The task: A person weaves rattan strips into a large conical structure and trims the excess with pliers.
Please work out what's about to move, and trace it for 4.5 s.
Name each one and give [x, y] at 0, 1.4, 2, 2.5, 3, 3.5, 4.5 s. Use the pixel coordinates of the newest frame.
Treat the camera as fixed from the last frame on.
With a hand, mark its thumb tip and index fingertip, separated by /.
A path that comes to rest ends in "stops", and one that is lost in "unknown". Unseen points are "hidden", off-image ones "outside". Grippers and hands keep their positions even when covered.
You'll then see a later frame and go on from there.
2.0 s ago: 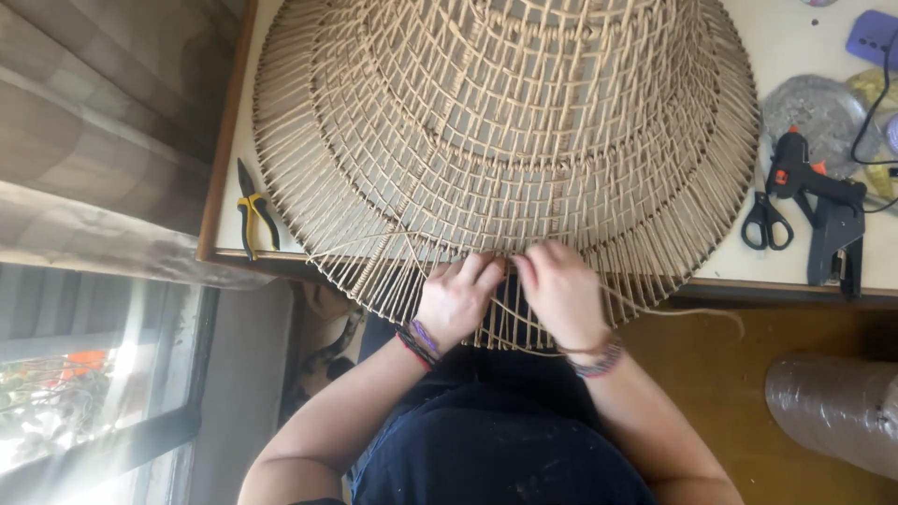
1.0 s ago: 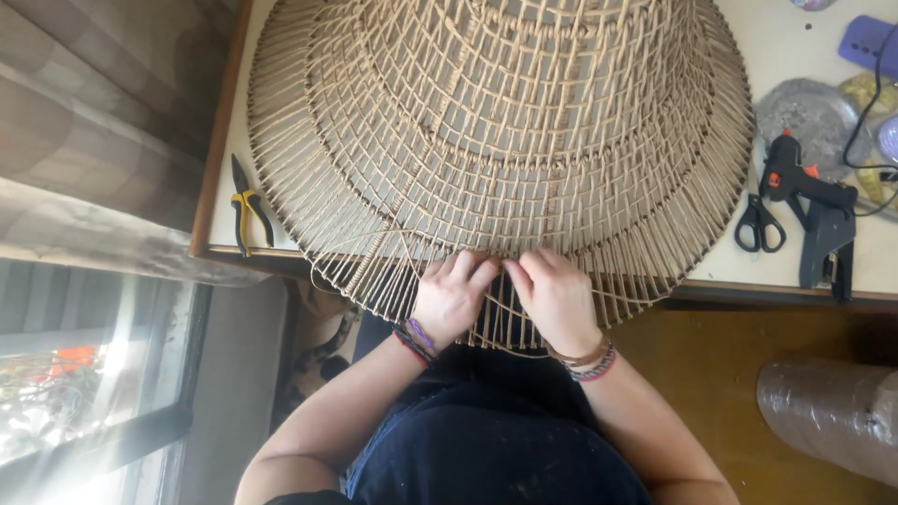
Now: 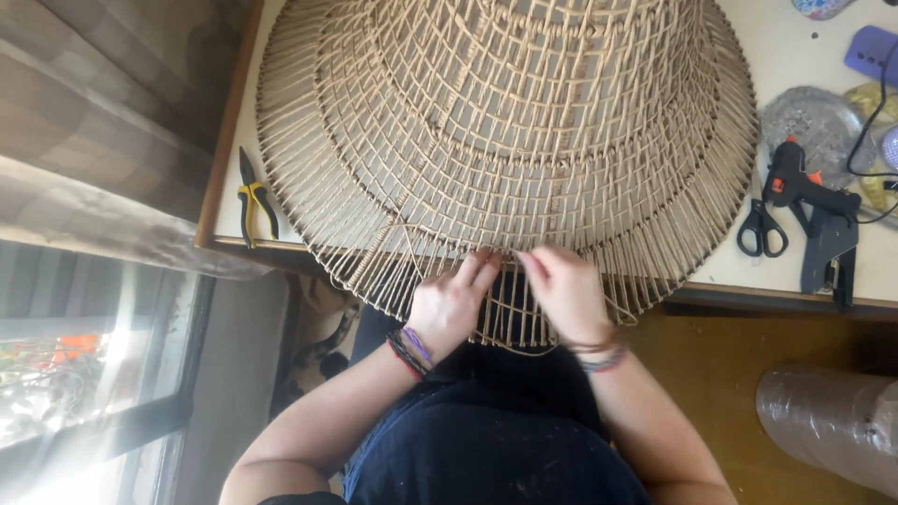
loose rattan strip: [511, 254] [504, 254] [547, 274] [573, 270] [566, 270] [564, 279] [462, 257]
left hand: [475, 282]/[499, 257] [474, 293]/[499, 253] [471, 293]/[496, 253] [471, 301]/[495, 254] [465, 295]/[493, 254] [461, 300]/[494, 254] [413, 242]/[405, 240]
right hand: [519, 256]/[522, 263] [512, 255]/[516, 259] [574, 298]/[585, 311] [628, 284]/[638, 303] [625, 292]/[644, 325] [610, 305]/[613, 311] [527, 263]/[550, 280]

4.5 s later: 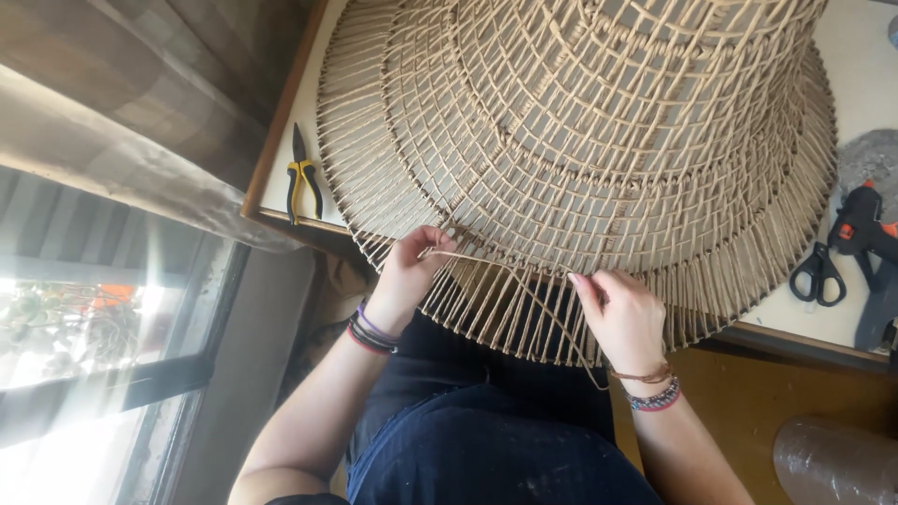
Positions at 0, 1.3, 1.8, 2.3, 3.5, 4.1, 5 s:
loose rattan strip: [505, 265] [540, 270] [548, 271] [546, 270] [572, 277] [592, 288] [556, 299]
left hand: [458, 244]/[449, 241] [496, 282]/[508, 262] [455, 260]/[474, 240] [456, 256]/[475, 226] [504, 286]/[535, 256] [467, 265]/[449, 225] [472, 262]/[499, 236]
right hand: [571, 280]/[593, 299] [559, 276]/[585, 307] [601, 281]/[616, 309] [593, 281]/[623, 313] [598, 281]/[624, 313] [655, 285]/[686, 289] [611, 306]/[628, 304]

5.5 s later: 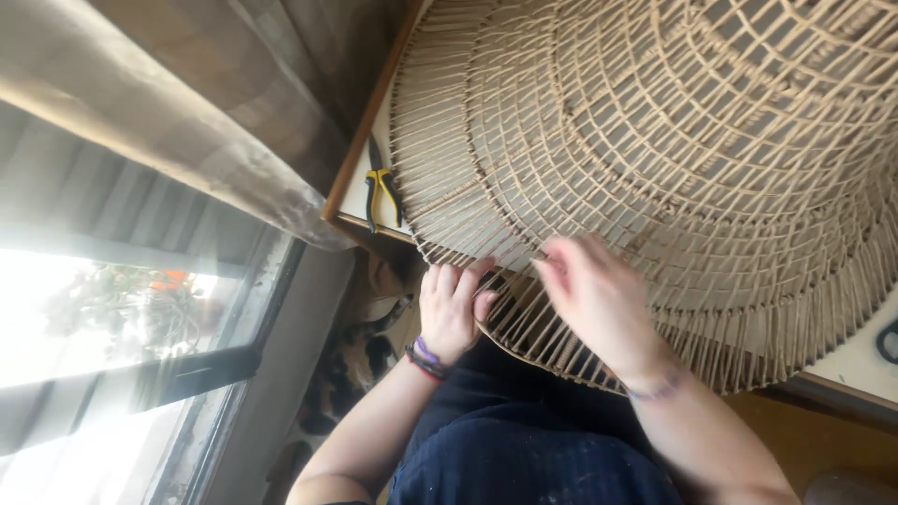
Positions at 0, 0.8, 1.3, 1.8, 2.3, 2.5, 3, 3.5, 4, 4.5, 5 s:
yellow and black pliers: [379, 181] [357, 194] [662, 314] [631, 334] [622, 315] [645, 344] [623, 322] [694, 399] [670, 338] [667, 336] [757, 411]
loose rattan strip: [526, 274] [458, 336] [533, 282] [578, 268] [581, 268] [585, 274] [579, 266] [624, 317] [611, 291] [607, 296] [696, 342]
left hand: [494, 295]/[492, 262] [422, 341]/[437, 344] [527, 288]/[515, 287] [567, 262]/[558, 259] [573, 259]/[569, 255] [569, 257]/[559, 251] [566, 258]/[555, 254] [607, 294]/[622, 273] [600, 280]/[591, 284] [629, 307]/[605, 246] [691, 364]/[706, 331]
right hand: [532, 264]/[546, 255] [363, 230]/[385, 202] [639, 365]/[616, 344] [618, 388]/[594, 370] [608, 374]/[582, 350] [637, 391]/[637, 365] [601, 370]/[574, 347] [684, 439]/[691, 415] [650, 394]/[622, 373] [651, 374]/[657, 350] [735, 445]/[734, 420]

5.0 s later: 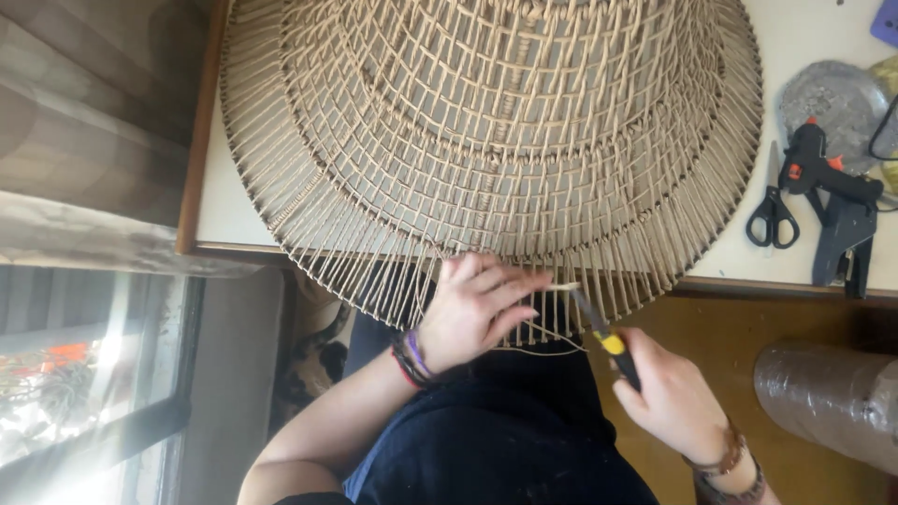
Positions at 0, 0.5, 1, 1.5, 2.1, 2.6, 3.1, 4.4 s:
yellow and black pliers: [610, 342] [542, 295] [544, 288] [632, 325] [577, 305] [565, 288] [616, 305] [657, 278]
loose rattan strip: [558, 286] [495, 266] [499, 248] [545, 263] [521, 256] [523, 250] [566, 257] [576, 243]
left hand: [537, 315]/[549, 278] [483, 256]/[476, 262] [490, 255]/[480, 257] [509, 271]/[490, 232] [523, 261]/[510, 264] [518, 253]/[505, 263] [569, 254]/[551, 257] [548, 264]/[546, 215]
right hand: [621, 372]/[617, 348] [568, 336]/[539, 329] [577, 329]/[544, 325] [646, 347]/[653, 331] [595, 335]/[575, 333] [588, 329]/[565, 327] [634, 341]/[619, 314] [666, 299]/[668, 279]

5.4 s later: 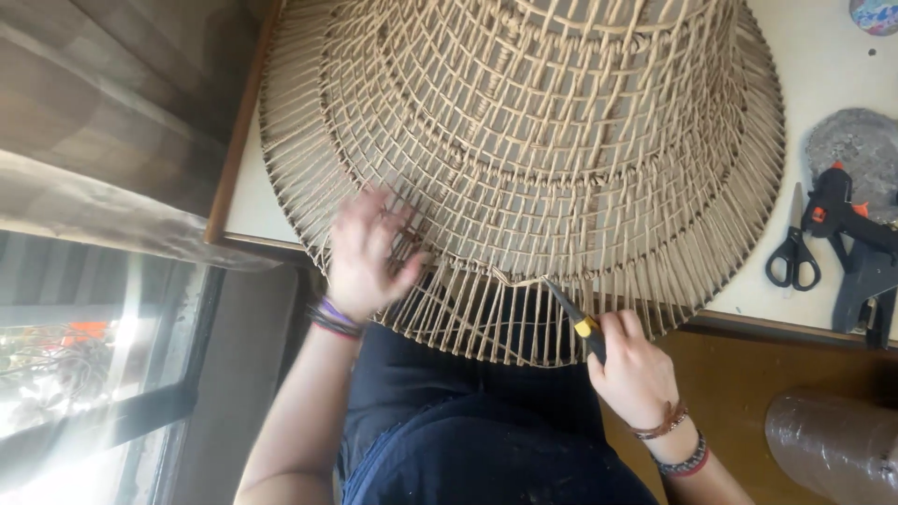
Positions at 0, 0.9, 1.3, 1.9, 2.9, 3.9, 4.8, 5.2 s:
yellow and black pliers: [582, 327] [686, 357] [705, 348] [749, 291] stops
black scissors: [793, 251] [793, 251] [793, 251] [802, 286] [556, 328] [726, 348] [774, 305] [774, 305]
loose rattan strip: [516, 282] [568, 304] [637, 305] [637, 297] [619, 307] [455, 288] [474, 272] [450, 268]
left hand: [427, 249]/[405, 204] [466, 282]/[471, 273] [584, 299]/[581, 296] [587, 298]/[585, 293] [578, 298]/[573, 295] [695, 385]/[749, 373] [461, 293]/[457, 268] [457, 282]/[459, 265]
right hand: [593, 345]/[603, 325] [696, 380]/[701, 349] [689, 370]/[701, 356] [776, 311]/[788, 304] [526, 330]/[565, 298] [694, 379]/[730, 361] [498, 284]/[506, 283] [475, 271]/[491, 287]

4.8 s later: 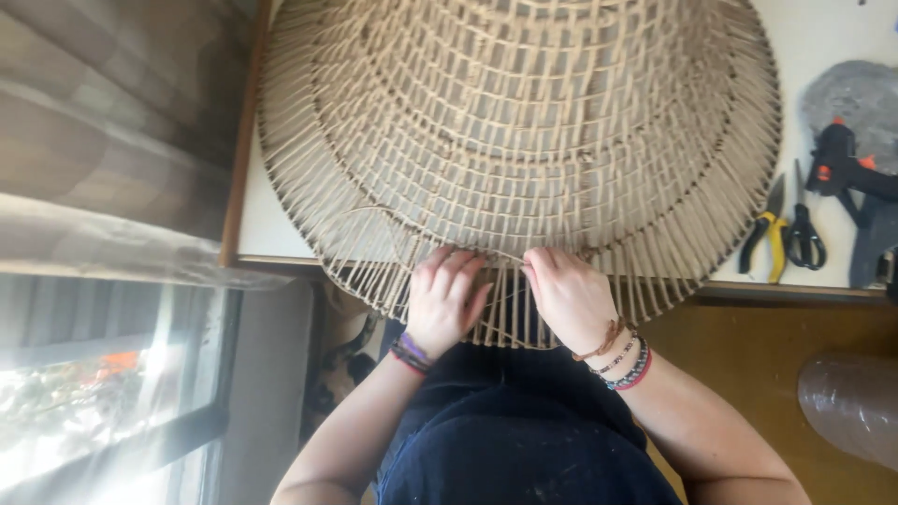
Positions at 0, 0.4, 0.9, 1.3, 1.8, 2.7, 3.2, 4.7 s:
loose rattan strip: [505, 258] [481, 259] [608, 353] [480, 425] [480, 302] [481, 274] [489, 271] [560, 270]
left hand: [491, 283]/[483, 260] [485, 274]/[483, 257] [536, 313]/[539, 280] [554, 382]/[528, 390] [476, 288]/[481, 263] [486, 282]/[477, 269] [485, 281]/[472, 269] [484, 278]/[468, 271]
right hand: [524, 268]/[531, 265] [500, 260]/[517, 272] [684, 319]/[688, 352] [582, 300]/[533, 296] [514, 301]/[519, 305] [496, 263]/[507, 266] [518, 274]/[531, 274] [629, 282]/[646, 293]

